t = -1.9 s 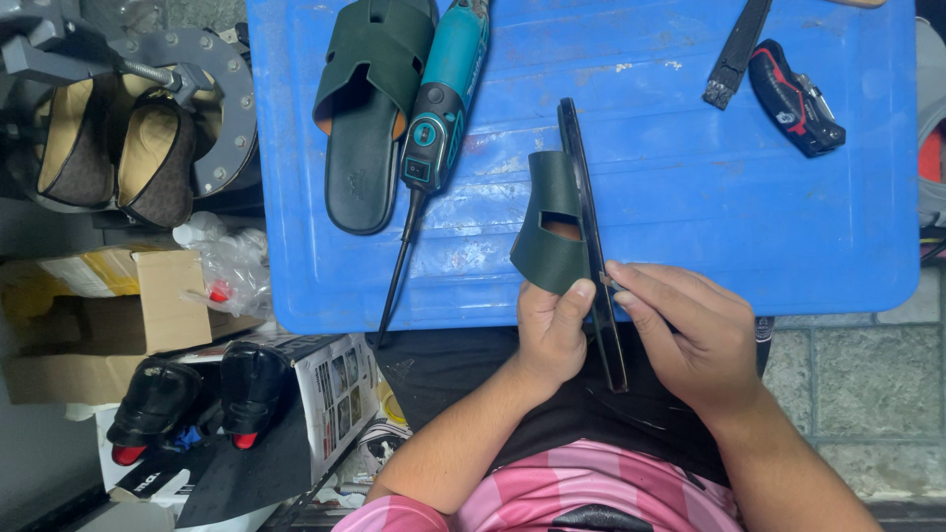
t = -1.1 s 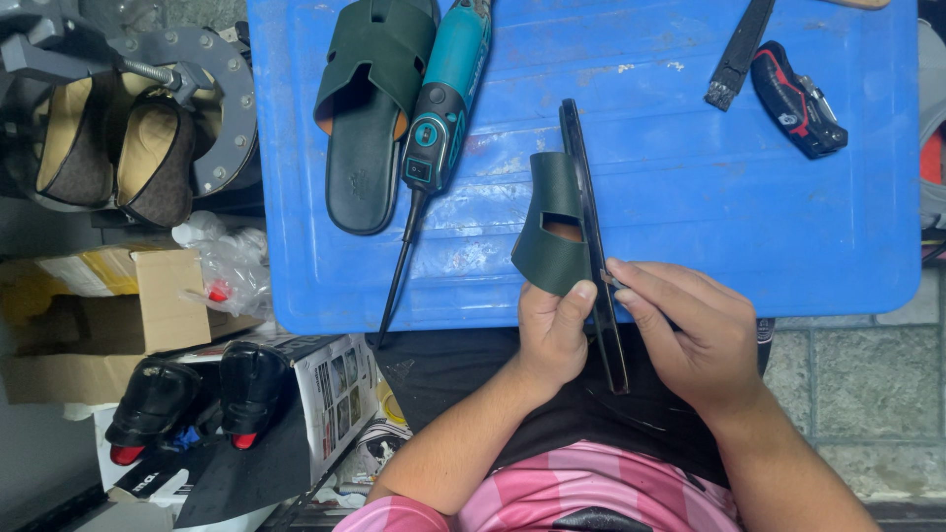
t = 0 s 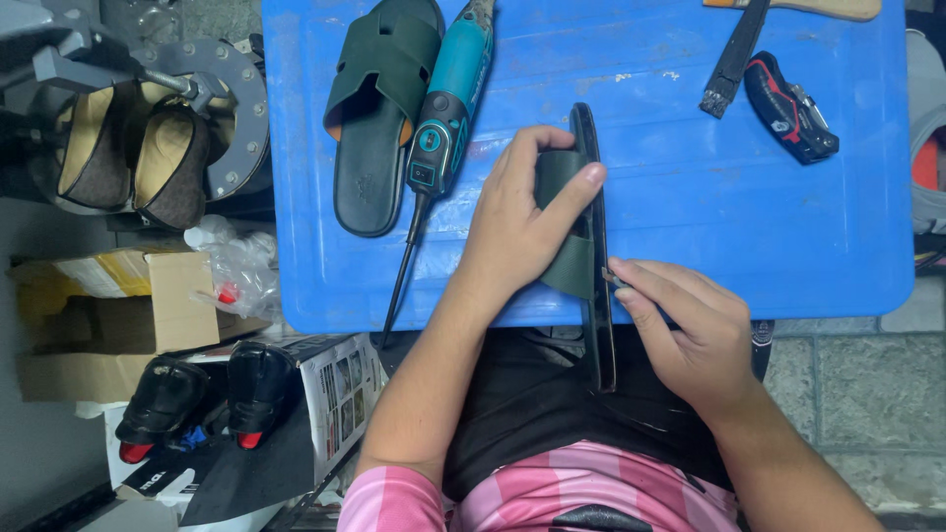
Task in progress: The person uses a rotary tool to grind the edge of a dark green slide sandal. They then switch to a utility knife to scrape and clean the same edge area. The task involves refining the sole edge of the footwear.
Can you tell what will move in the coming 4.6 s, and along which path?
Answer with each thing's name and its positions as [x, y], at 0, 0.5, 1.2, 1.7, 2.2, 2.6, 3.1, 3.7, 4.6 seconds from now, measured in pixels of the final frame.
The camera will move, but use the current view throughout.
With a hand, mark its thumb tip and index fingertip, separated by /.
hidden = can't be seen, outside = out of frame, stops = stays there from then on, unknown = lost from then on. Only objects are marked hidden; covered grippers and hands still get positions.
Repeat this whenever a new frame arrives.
dark green slide sandal: [588, 248] [585, 271] stops
slim utility knife: [630, 291] [625, 332] [624, 321] [624, 324] [668, 329] [661, 312] [640, 314] [628, 312] [624, 308]
left hand: [597, 174]/[564, 149] [561, 208]/[554, 222] [560, 205]/[558, 224] [557, 194]/[553, 213] [564, 191]/[557, 214] stops
right hand: [624, 288]/[620, 261] [619, 325]/[615, 303] [620, 319]/[615, 291] [619, 323]/[615, 295] [628, 322]/[638, 283] [623, 295]/[623, 288] [624, 320]/[630, 298] [619, 317]/[618, 290] [618, 312]/[617, 287]

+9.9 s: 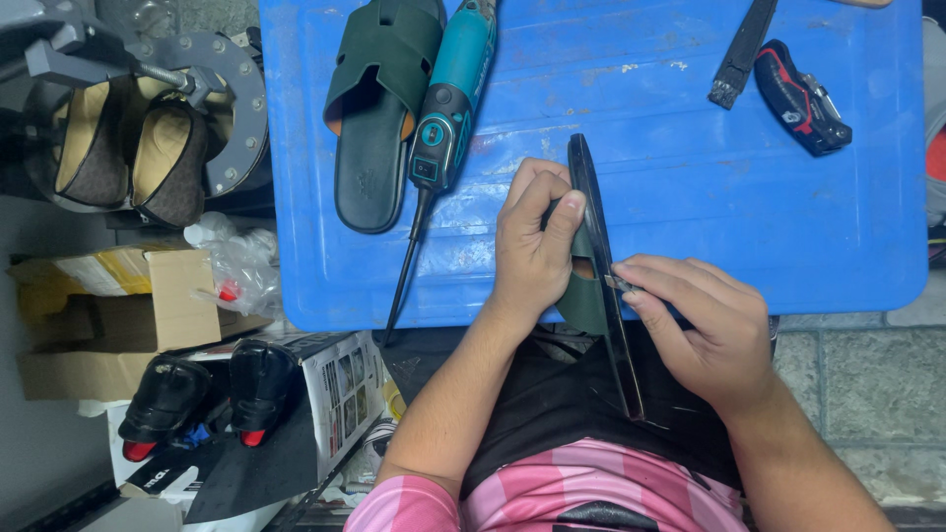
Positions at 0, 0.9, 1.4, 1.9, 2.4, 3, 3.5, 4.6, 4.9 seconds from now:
dark green slide sandal: [599, 276] [599, 277] [599, 279] [600, 279] [601, 281] [591, 391] [594, 482] [592, 499] [590, 497]
slim utility knife: [631, 290] [632, 285] [633, 282] [632, 280] [635, 280] [623, 397] [624, 488] [623, 506] [622, 503]
left hand: [578, 194]/[574, 211] [583, 194]/[577, 213] [583, 195]/[579, 214] [583, 196]/[580, 215] [585, 198]/[582, 217] [577, 309]/[563, 329] [581, 420]/[566, 423] [575, 447]/[564, 445] [575, 448]/[564, 446]
right hand: [630, 290]/[623, 265] [631, 288]/[628, 263] [628, 284]/[627, 260] [629, 283]/[627, 259] [631, 283]/[630, 259] [618, 402]/[623, 374] [620, 486]/[622, 468] [618, 501]/[617, 485] unknown

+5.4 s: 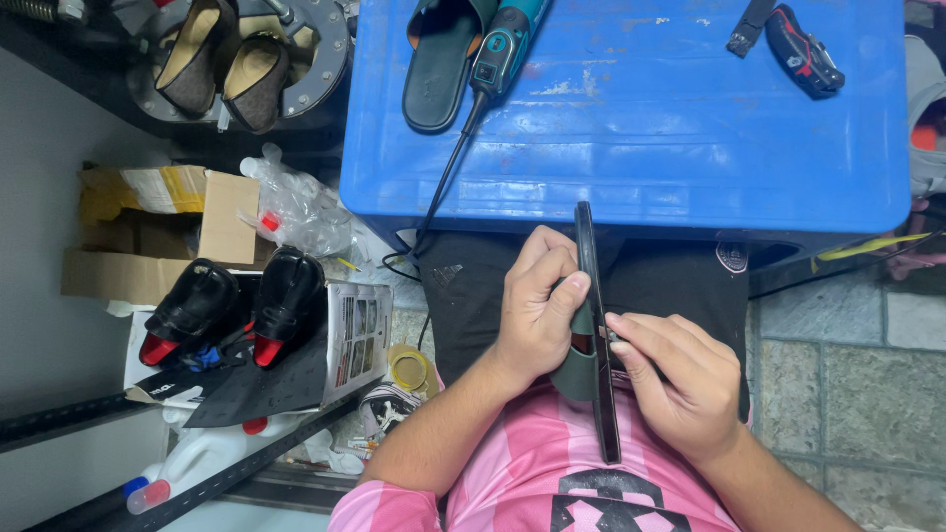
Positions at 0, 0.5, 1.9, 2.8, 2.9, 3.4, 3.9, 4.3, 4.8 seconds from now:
dark green slide sandal: [594, 332] [595, 335] [598, 336] [601, 335] [601, 335] [584, 302] [578, 303] [583, 303] [577, 296]
slim utility knife: [619, 338] [621, 337] [623, 330] [626, 328] [626, 327] [611, 307] [604, 313] [609, 305] [666, 266]
left hand: [585, 274]/[573, 292] [587, 280]/[575, 296] [588, 296]/[579, 299] [592, 300]/[582, 300] [594, 300]/[584, 300] [578, 278]/[565, 282] [569, 286]/[561, 295] [576, 291]/[567, 297] [542, 249]/[544, 264]
right hand: [618, 340]/[619, 315] [620, 340]/[620, 315] [621, 333]/[621, 310] [624, 330]/[624, 304] [623, 329]/[622, 303] [607, 309]/[607, 283] [600, 312]/[603, 289] [607, 307]/[610, 286] [654, 278]/[641, 248]

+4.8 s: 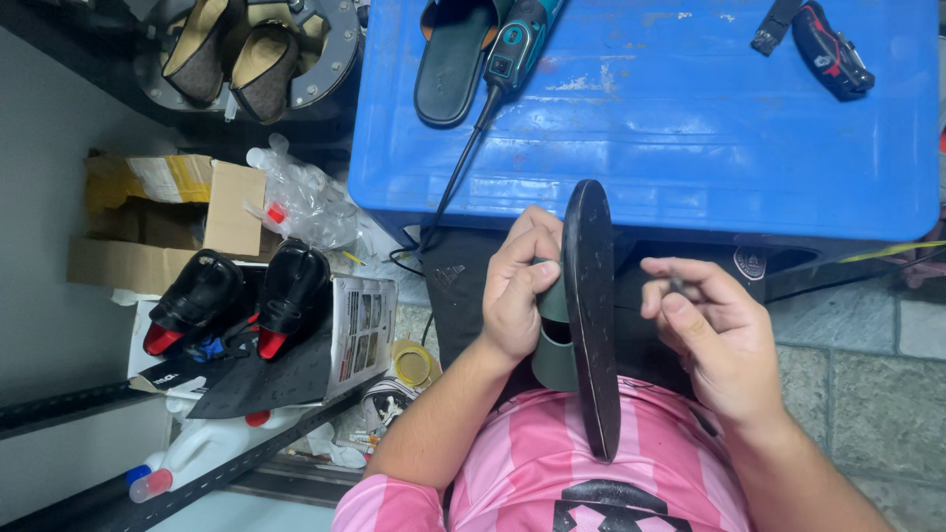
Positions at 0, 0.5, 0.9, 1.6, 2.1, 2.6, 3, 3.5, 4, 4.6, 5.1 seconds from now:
dark green slide sandal: [584, 319] [590, 311] [587, 311] [591, 318] [592, 312] [595, 319] [596, 321] [599, 322] stops
slim utility knife: [677, 288] [653, 331] [656, 299] [642, 315] [622, 322] [619, 329] [620, 328] [623, 327] [624, 327] stops
left hand: [548, 270]/[550, 283] [570, 269]/[566, 282] [567, 264]/[559, 273] [573, 280]/[565, 292] [582, 289]/[571, 299] [578, 301]/[572, 309] [580, 302]/[573, 310] [584, 306]/[576, 311] [590, 307]/[581, 312] [592, 310]/[581, 315] [595, 313]/[586, 317]
right hand: [664, 301]/[651, 268] [606, 303]/[612, 290] [625, 295]/[630, 300] [644, 323]/[645, 294] [619, 328]/[623, 303] [614, 333]/[619, 310] [615, 330]/[620, 308] [616, 328]/[621, 308] [620, 327]/[624, 306] stops

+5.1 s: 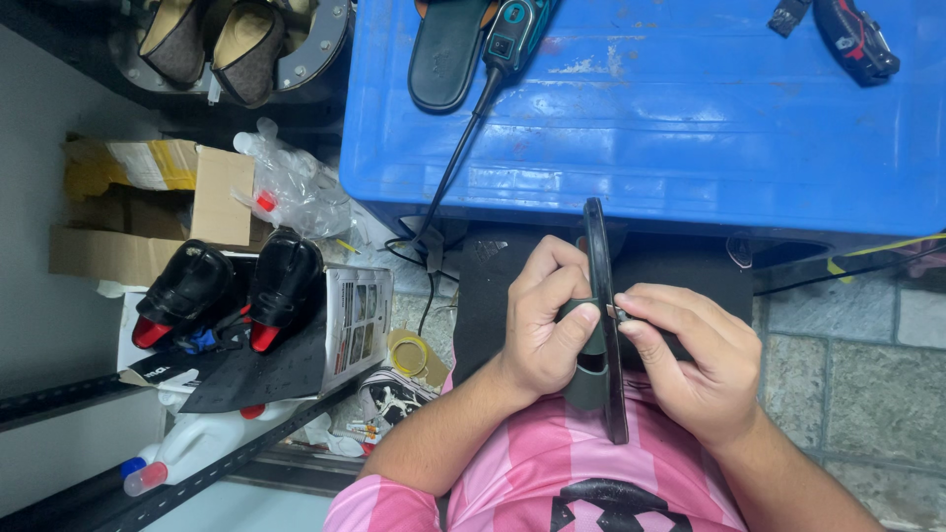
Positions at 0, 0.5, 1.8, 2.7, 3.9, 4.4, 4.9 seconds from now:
dark green slide sandal: [605, 322] [607, 325] [580, 314] [587, 316] [592, 320] [595, 313] [580, 312]
slim utility knife: [628, 318] hidden [604, 318] [615, 320] [621, 314] [623, 310] [608, 318]
left hand: [596, 310]/[586, 312] [599, 314]/[589, 315] [576, 333]/[559, 322] [584, 342]/[567, 328] [589, 351]/[578, 334] [592, 346]/[586, 323] [580, 347]/[574, 331]

